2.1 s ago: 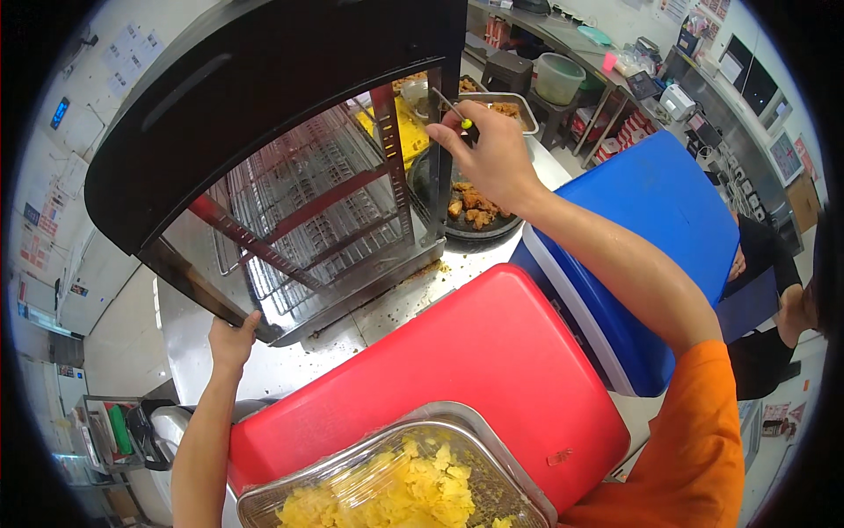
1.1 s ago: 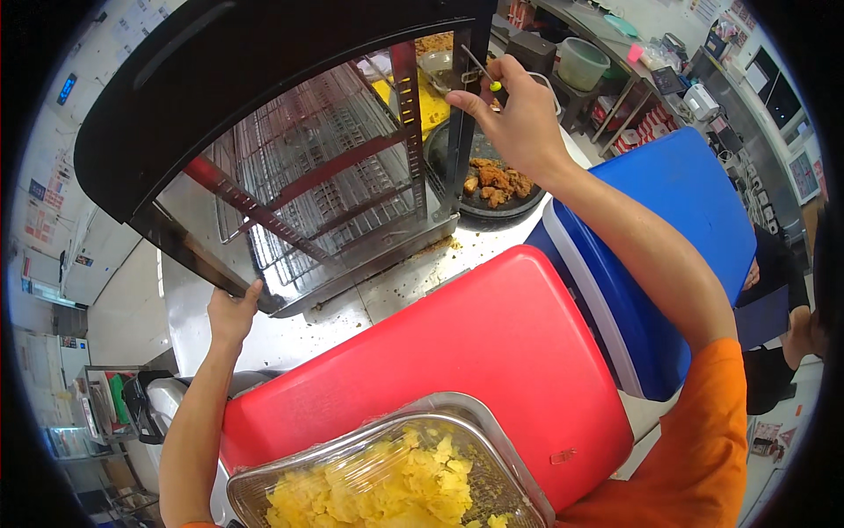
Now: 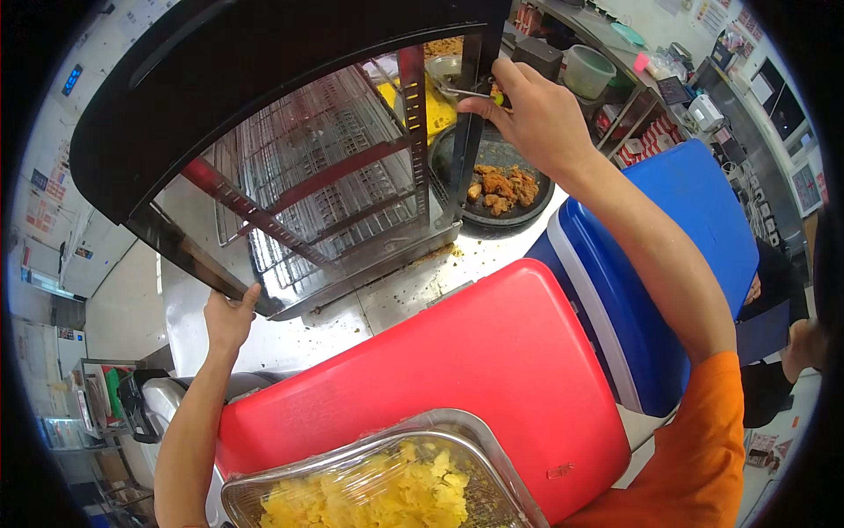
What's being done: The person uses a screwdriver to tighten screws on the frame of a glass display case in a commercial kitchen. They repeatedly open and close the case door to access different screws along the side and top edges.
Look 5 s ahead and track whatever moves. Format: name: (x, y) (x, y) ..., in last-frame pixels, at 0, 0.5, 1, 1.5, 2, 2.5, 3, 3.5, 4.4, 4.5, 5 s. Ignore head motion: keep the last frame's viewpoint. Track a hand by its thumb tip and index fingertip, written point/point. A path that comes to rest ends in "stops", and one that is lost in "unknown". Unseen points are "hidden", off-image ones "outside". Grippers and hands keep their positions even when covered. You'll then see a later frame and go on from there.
black and yellow screwdriver: (496, 96) (498, 96) (499, 90) (501, 92) (500, 89) (499, 90) (503, 88) (473, 81) (524, 175) (522, 181) (518, 205)
left hand: (256, 286)/(238, 292) (256, 285)/(241, 299) (254, 285)/(240, 293) (255, 285)/(239, 292) (254, 286)/(235, 288) (247, 314)/(220, 314) (427, 162)/(435, 138) (457, 96)/(468, 76) (462, 92)/(459, 85) stops
right hand: (466, 105)/(493, 76) (466, 103)/(496, 82) (456, 105)/(492, 89) (463, 97)/(492, 91) (465, 93)/(493, 92) (464, 92)/(489, 93) (465, 90)/(490, 100) (462, 89)/(473, 85) (533, 212)/(549, 199) (522, 288)/(544, 258) (525, 219)/(533, 209)

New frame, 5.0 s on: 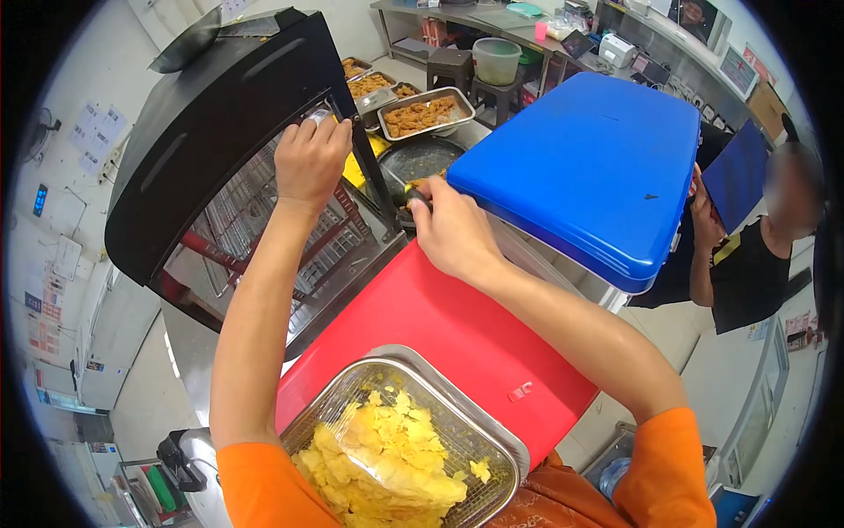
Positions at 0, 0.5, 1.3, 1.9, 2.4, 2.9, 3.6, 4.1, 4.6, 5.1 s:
black and yellow screwdriver: (411, 195) (386, 146) (386, 136) (376, 143) (383, 134) (375, 132) (384, 127) (374, 131) (380, 127) (379, 137)
right hand: (418, 202)/(427, 194) (389, 155)/(399, 149) (398, 149)/(408, 144) (393, 151)/(399, 146) (386, 143)/(410, 139) (382, 146)/(403, 147) (385, 135)/(406, 138) (376, 142)/(404, 144) (383, 135)/(409, 140) (383, 140)/(407, 132)

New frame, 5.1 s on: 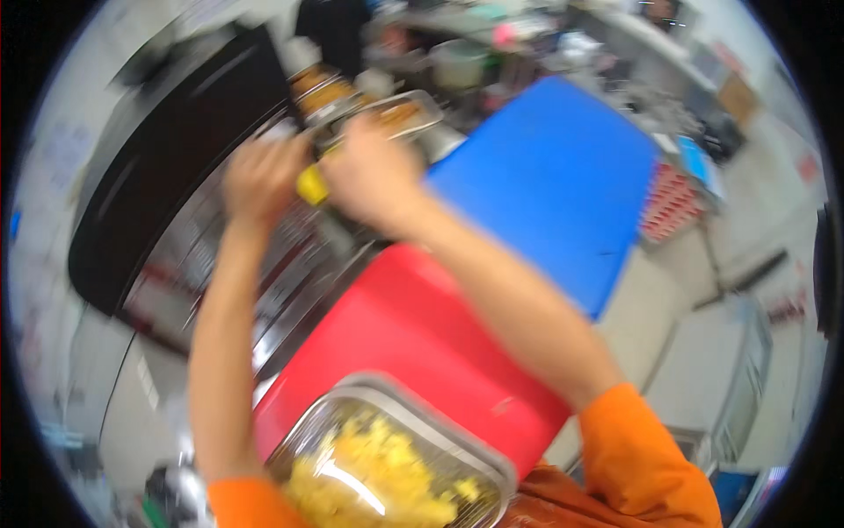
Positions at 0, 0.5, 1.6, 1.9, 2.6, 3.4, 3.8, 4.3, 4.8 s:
black and yellow screwdriver: (330, 153) (311, 137) (325, 141) (339, 144) (330, 147) (346, 143) (332, 154) (327, 144) (315, 147)
right hand: (333, 156)/(359, 145) (318, 153)/(333, 152) (339, 151)/(345, 145) (346, 146)/(366, 142) (329, 157)/(356, 152) (343, 141)/(361, 141) (328, 146)/(345, 171) (333, 145)/(352, 152) (331, 157)/(344, 154)

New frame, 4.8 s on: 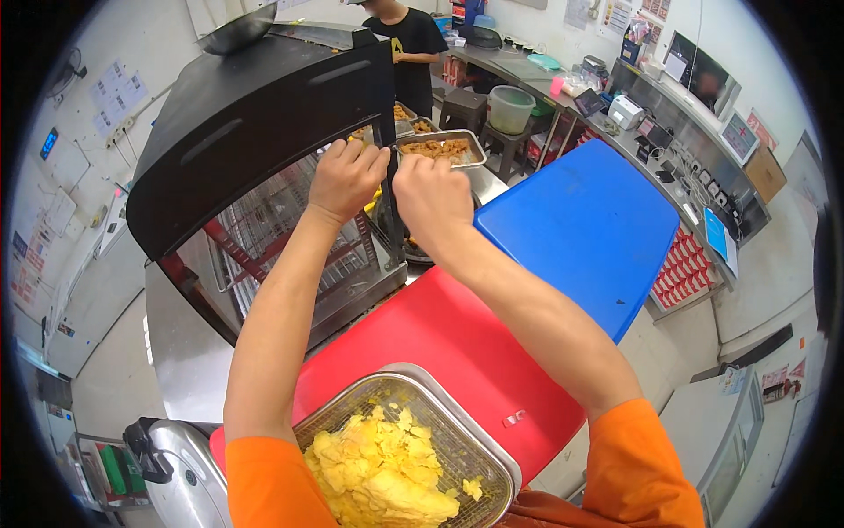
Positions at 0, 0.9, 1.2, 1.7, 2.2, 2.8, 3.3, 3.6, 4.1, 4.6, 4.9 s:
black and yellow screwdriver: (400, 161) (407, 164) (412, 161) (424, 164) (403, 170) (404, 161) (405, 168) stops

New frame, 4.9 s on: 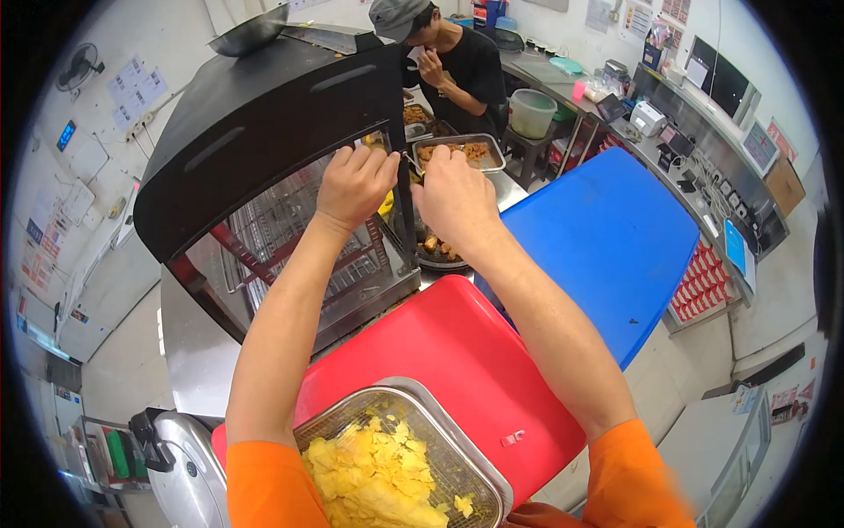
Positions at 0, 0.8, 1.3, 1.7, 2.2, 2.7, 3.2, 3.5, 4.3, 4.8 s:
black and yellow screwdriver: (417, 178) (421, 169) (413, 160) (407, 152) (422, 162) (425, 171) (426, 169) (422, 165) (415, 164) (431, 170)
left hand: (393, 166)/(391, 160) (390, 169)/(390, 161) (386, 175)/(390, 160) (380, 165)/(382, 160) (386, 168)/(387, 160) (394, 165)/(392, 160) (394, 164)/(390, 164) (392, 164)/(387, 164) (390, 164)/(397, 138) (392, 163)/(395, 150)
right hand: (433, 175)/(439, 174) (421, 175)/(445, 183) (427, 183)/(436, 182) (407, 179)/(414, 178) (425, 189)/(433, 182) (434, 180)/(446, 188) (429, 179)/(446, 182) (428, 176)/(443, 175) (429, 182)/(434, 181) (430, 179)/(444, 177)

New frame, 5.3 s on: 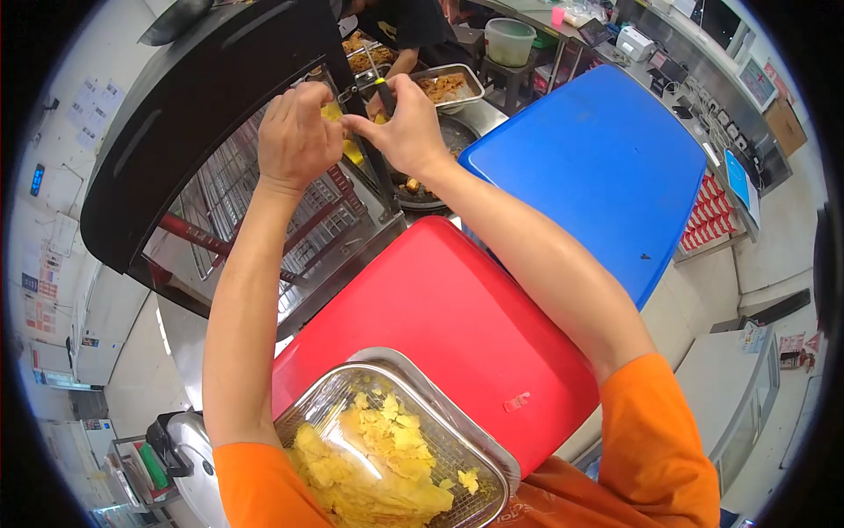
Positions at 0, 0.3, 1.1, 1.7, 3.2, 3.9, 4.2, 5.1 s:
black and yellow screwdriver: (382, 90) (365, 102) (378, 105) (371, 109) (380, 110) (377, 111) (375, 110) (387, 104)
left hand: (333, 111)/(328, 92) (333, 147)/(338, 129) (197, 303)/(193, 308) (194, 307)/(193, 312) (256, 336)/(259, 345) (253, 329)/(256, 353) (252, 328)/(258, 352) (236, 331)/(224, 320)
right hand: (345, 121)/(385, 92) (332, 129)/(362, 99) (342, 125)/(376, 126) (335, 127)/(366, 134) (344, 127)/(373, 128) (340, 128)/(368, 128) (338, 128)/(368, 129) (349, 121)/(381, 124)

